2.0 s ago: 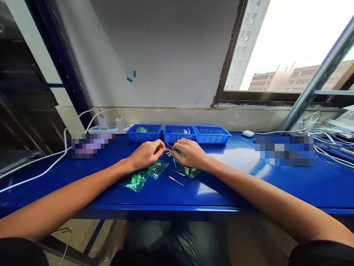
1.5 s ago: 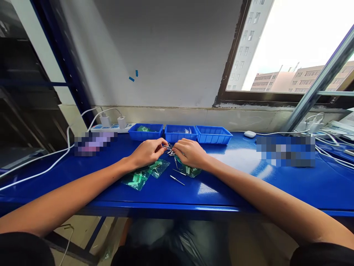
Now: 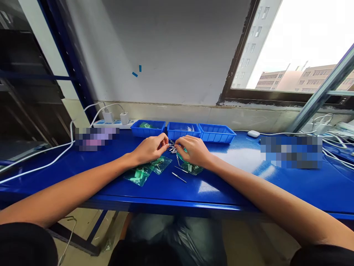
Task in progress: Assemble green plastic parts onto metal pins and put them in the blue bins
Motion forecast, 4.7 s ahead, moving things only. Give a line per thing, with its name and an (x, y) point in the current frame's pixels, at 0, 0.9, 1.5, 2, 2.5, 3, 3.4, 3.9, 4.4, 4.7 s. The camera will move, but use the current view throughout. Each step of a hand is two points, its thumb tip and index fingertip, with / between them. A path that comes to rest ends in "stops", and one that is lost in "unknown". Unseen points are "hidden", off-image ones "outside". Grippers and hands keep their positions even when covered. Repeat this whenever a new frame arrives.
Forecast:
thin metal pin: (171, 145) (172, 142) (176, 143) (178, 146) (177, 149) (178, 149) (177, 149) (172, 141) (174, 147) (174, 149)
right hand: (176, 146)/(176, 146) (178, 144)/(179, 148) (171, 152)/(174, 154) (173, 154)/(175, 156) (174, 153)/(178, 156) (176, 152)/(178, 154) (173, 153)/(176, 157) (172, 148)/(175, 150) (173, 151)/(181, 159) (172, 153)/(183, 161)

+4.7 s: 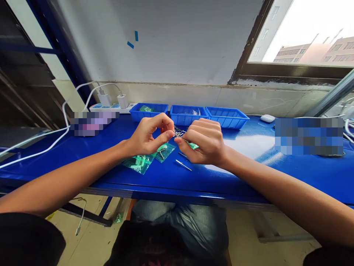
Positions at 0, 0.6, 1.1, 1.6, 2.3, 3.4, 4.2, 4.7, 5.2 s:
thin metal pin: (178, 134) (177, 131) (176, 127) (176, 125) (176, 125) (175, 127) (175, 126) stops
left hand: (175, 134)/(171, 134) (175, 131)/(170, 133) (170, 124)/(166, 131) (171, 126)/(171, 125) (171, 128)/(171, 125) (172, 127)/(170, 128) (172, 128)/(171, 127) (172, 127)/(170, 127) (170, 125)/(169, 124)
right hand: (176, 139)/(188, 148) (179, 137)/(181, 138) (181, 130)/(181, 132) (179, 129)/(183, 131) (180, 127)/(181, 132) (179, 130)/(179, 131) (180, 129)/(180, 131) (179, 127)/(178, 129) (178, 128)/(177, 126)

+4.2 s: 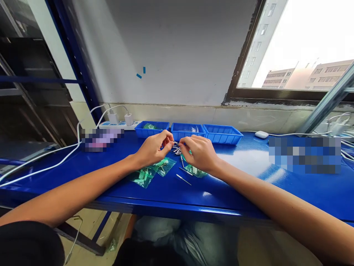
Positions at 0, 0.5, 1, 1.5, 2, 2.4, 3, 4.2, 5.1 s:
left hand: (174, 144)/(172, 143) (174, 143)/(172, 143) (172, 142)/(171, 140) (172, 142)/(171, 141) (165, 148)/(166, 146) (164, 147)/(164, 148) (168, 146)/(166, 149) (174, 149)/(173, 150) (174, 148)/(173, 148)
right hand: (181, 145)/(181, 147) (180, 144)/(179, 145) (179, 145)/(178, 142) (184, 139)/(187, 146) (223, 124)/(226, 128) (193, 138)/(194, 137) (180, 151)/(180, 147) (180, 149)/(181, 150) (180, 148)/(181, 149)

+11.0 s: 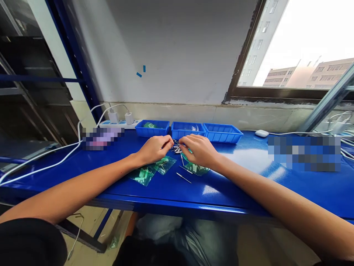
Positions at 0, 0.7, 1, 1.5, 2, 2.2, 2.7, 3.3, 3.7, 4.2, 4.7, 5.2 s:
left hand: (173, 144)/(172, 149) (174, 145)/(173, 148) (174, 145)/(173, 146) (174, 144)/(173, 147) (174, 144)/(172, 147) (174, 145)/(172, 148) (173, 145)/(172, 146) (175, 147)/(173, 146) (174, 146)/(172, 147) (175, 147)/(174, 147) (175, 147)/(175, 146) (174, 153)/(177, 151)
right hand: (181, 147)/(181, 147) (181, 145)/(180, 144) (182, 145)/(181, 146) (182, 144)/(181, 145) (182, 145)/(181, 144) (181, 145)/(181, 146) (181, 145)/(182, 147) (181, 145)/(184, 149) (181, 147)/(180, 146) (181, 145)/(182, 148) (182, 143)/(183, 146) (226, 119)/(230, 124)

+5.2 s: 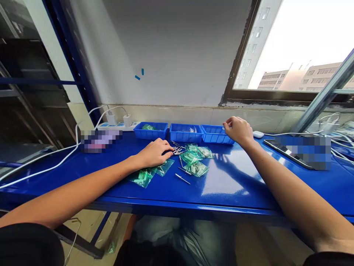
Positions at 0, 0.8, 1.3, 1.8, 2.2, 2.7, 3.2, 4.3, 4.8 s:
left hand: (173, 154)/(175, 153) (166, 150)/(164, 151) (167, 150)/(165, 152) (172, 150)/(170, 153) (173, 152)/(172, 152) (174, 152)/(171, 154) stops
right hand: (222, 121)/(226, 126) (179, 148)/(180, 146) (179, 153)/(179, 149) (178, 151)/(179, 152) stops

